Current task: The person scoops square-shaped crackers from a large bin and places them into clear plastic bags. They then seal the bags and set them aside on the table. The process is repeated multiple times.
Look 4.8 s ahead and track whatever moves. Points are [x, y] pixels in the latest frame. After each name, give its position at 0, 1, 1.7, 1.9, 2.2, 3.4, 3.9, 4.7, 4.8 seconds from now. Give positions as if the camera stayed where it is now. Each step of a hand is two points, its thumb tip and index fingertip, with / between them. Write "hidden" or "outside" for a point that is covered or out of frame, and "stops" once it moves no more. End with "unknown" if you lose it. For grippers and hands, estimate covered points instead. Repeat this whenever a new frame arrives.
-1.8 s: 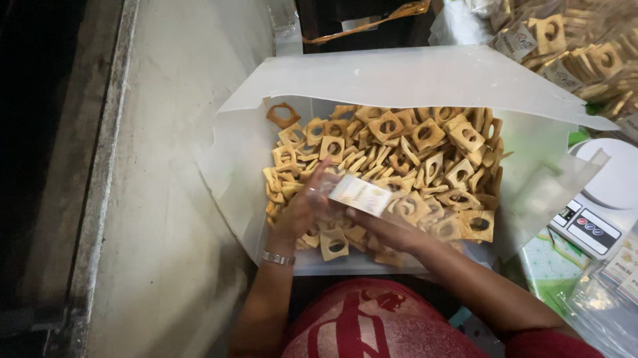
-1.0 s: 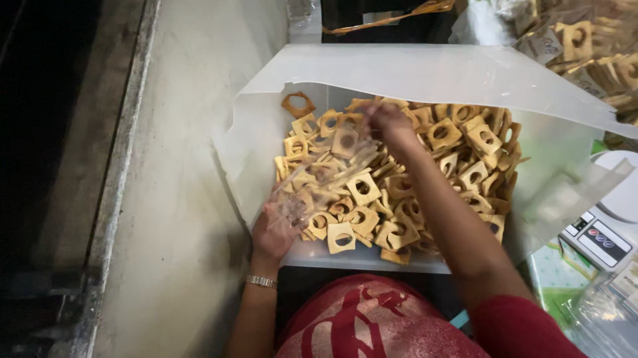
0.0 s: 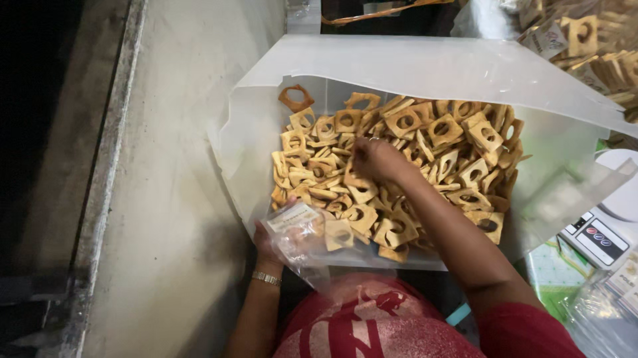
clear plastic bag with label: [309, 244] [319, 249] [318, 240] [320, 235] [316, 225] [353, 196] [334, 186] [372, 184] [386, 197]
stack of square crackers: [359, 175] [392, 142] [419, 142] [405, 149] [396, 147] [433, 205] [415, 179] [406, 203] [389, 210]
left hand: [253, 220]/[294, 200] [263, 223]/[302, 205] [262, 215]/[299, 198] [263, 215]/[300, 197] [264, 206]/[301, 188] [284, 197]/[303, 164] [276, 188]/[294, 159] [314, 187]/[331, 146] [336, 205]/[347, 154]
right hand: [355, 166]/[356, 157] [398, 141]/[402, 143] [430, 146]/[425, 128] [411, 145]/[400, 122] [393, 148]/[383, 137] [455, 205]/[446, 175] [438, 173]/[436, 153] [422, 203]/[412, 196] [400, 214]/[390, 205]

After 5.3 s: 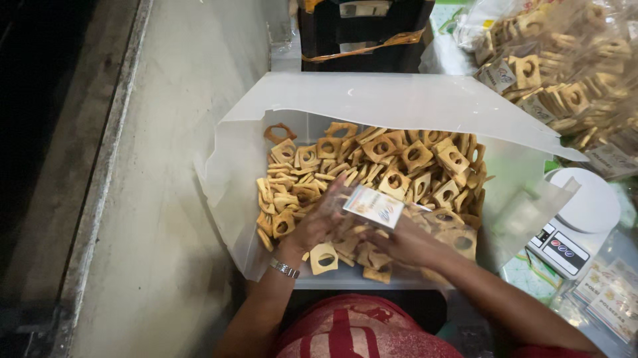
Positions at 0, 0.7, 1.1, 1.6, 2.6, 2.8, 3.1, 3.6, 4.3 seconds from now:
clear plastic bag with label: [384, 219] [376, 206] [386, 205] [383, 212] [302, 166] [303, 166] [294, 165] stops
stack of square crackers: hidden hidden hidden hidden hidden hidden hidden [425, 151] [409, 152]
left hand: [338, 213]/[341, 174] [320, 200]/[333, 167] [324, 200]/[333, 171] [321, 207]/[332, 173] [246, 187]/[271, 166] [241, 185]/[265, 164] [239, 184]/[265, 164] [243, 186]/[269, 169] [245, 184]/[270, 168]
right hand: [361, 238]/[352, 220] [381, 230]/[372, 220] [373, 216]/[368, 207] [374, 217]/[371, 220] [393, 141]/[400, 146] [380, 174]/[377, 165] [435, 135]/[438, 125] [426, 160]/[415, 145] [418, 148]/[418, 140]

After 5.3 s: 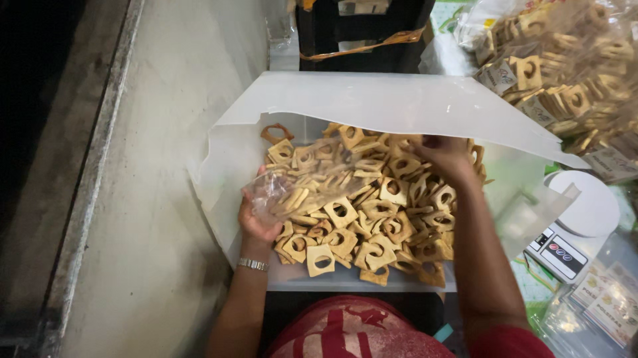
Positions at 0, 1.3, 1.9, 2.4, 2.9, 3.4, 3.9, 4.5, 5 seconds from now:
clear plastic bag with label: [304, 181] [373, 221] [352, 182] [335, 239] [314, 242] [315, 240] [317, 238] [304, 235] [304, 230]
stack of square crackers: [405, 151] [339, 224] [340, 183] hidden hidden hidden hidden hidden hidden
stack of square crackers: hidden hidden hidden hidden hidden [371, 152] [364, 146] [384, 173] [384, 192]
left hand: [243, 190]/[264, 168] [314, 206]/[331, 182] [298, 167]/[338, 167] [262, 223]/[296, 194] [254, 229]/[283, 202] [254, 229]/[283, 203] [258, 229]/[284, 203] [249, 230]/[274, 202] [249, 231]/[273, 201]
right hand: [409, 150]/[421, 138] [370, 225]/[360, 229] [428, 190]/[396, 180] [364, 154]/[370, 153] [388, 117]/[384, 117] [370, 160]/[376, 139] [370, 136]/[375, 140] [390, 167]/[389, 159] [395, 193]/[397, 187]

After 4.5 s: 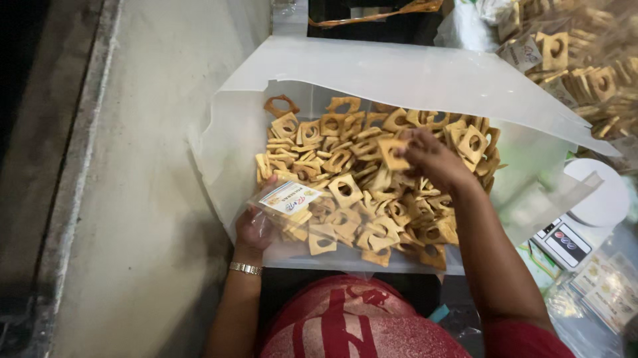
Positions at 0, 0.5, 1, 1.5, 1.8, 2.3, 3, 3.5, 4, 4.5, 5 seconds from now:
clear plastic bag with label: [307, 214] [307, 209] [306, 207] [306, 204] [301, 199] [303, 192] [307, 187] [316, 187] [345, 204] [400, 230] [405, 231]
stack of square crackers: [394, 154] [391, 175] [416, 205] [387, 185] [393, 182] [347, 197] [347, 188] [434, 186] [391, 221] [371, 233] [367, 227]
left hand: [251, 206]/[277, 178] [252, 207]/[276, 177] [250, 202]/[274, 176] [247, 201]/[272, 174] [239, 199]/[266, 170] [235, 190]/[261, 162] [240, 191]/[266, 161] [253, 191]/[272, 160] [290, 205]/[294, 163] [344, 247]/[354, 192] [348, 240]/[356, 190]
right hand: [401, 148]/[399, 140] [404, 176]/[405, 170] [422, 207]/[416, 192] [398, 181]/[404, 172] [396, 189]/[400, 173] [339, 213]/[343, 196] [348, 201]/[358, 179] [448, 196]/[448, 157] [404, 218]/[398, 200] [396, 227]/[390, 218] [399, 224]/[390, 218]

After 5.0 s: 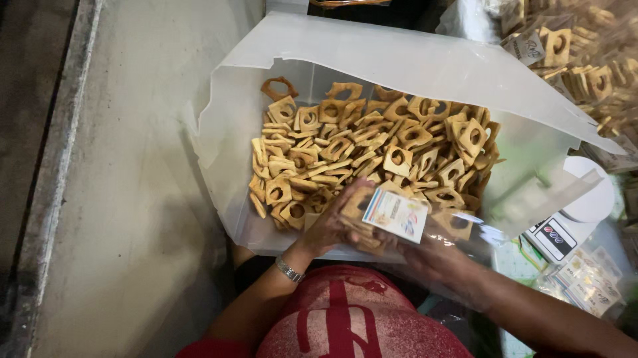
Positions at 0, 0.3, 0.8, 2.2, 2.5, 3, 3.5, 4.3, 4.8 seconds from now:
clear plastic bag with label: [407, 225] [341, 200] [306, 187] [299, 202] [306, 197] [300, 188] [296, 184] [296, 197] [296, 198]
stack of square crackers: [367, 219] [331, 207] hidden hidden hidden hidden hidden hidden hidden
stack of square crackers: hidden hidden hidden [335, 112] [378, 136] [394, 149] [405, 174] [369, 138] [368, 146]
left hand: [351, 232]/[360, 181] [286, 199]/[305, 165] [231, 182]/[271, 160] [228, 193]/[266, 172] [230, 185]/[268, 165] [228, 179]/[267, 152] [228, 177]/[268, 151] [230, 192]/[266, 168] [229, 192]/[266, 166]
right hand: [400, 217]/[390, 210] [427, 229]/[408, 230] [350, 111]/[347, 104] [336, 107]/[334, 98] [386, 129]/[386, 115] [402, 142]/[403, 132] [407, 168]/[405, 152] [376, 139]/[367, 127] [372, 150]/[355, 136]

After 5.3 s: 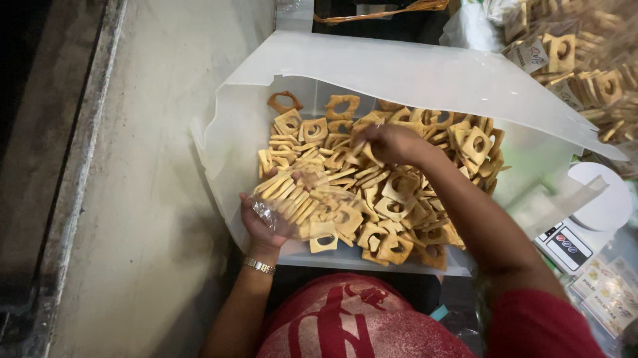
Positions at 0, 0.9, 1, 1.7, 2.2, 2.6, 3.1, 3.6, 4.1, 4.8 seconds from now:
clear plastic bag with label: [304, 199] [298, 189] [298, 187] [306, 192] [322, 179] [362, 182] [400, 229] stops
stack of square crackers: [371, 149] [407, 127] [408, 132] [385, 112] [399, 135] [414, 186] [369, 224] [361, 231] [370, 231] [386, 238]
left hand: [241, 193]/[276, 170] [240, 191]/[282, 169] [239, 191]/[284, 170] [244, 191]/[286, 173] [250, 183]/[285, 154] [288, 169]/[321, 148] [346, 185]/[363, 187] [351, 199]/[366, 191] [345, 196]/[371, 194] [348, 229]/[357, 180]
right hand: [375, 148]/[353, 146] [410, 122]/[410, 114] [414, 127]/[414, 116] [389, 106]/[395, 113] [411, 133]/[419, 113] [438, 195]/[438, 167] [381, 229]/[387, 224] [383, 227]/[378, 225] [384, 243]/[373, 230] [416, 215]/[403, 217]

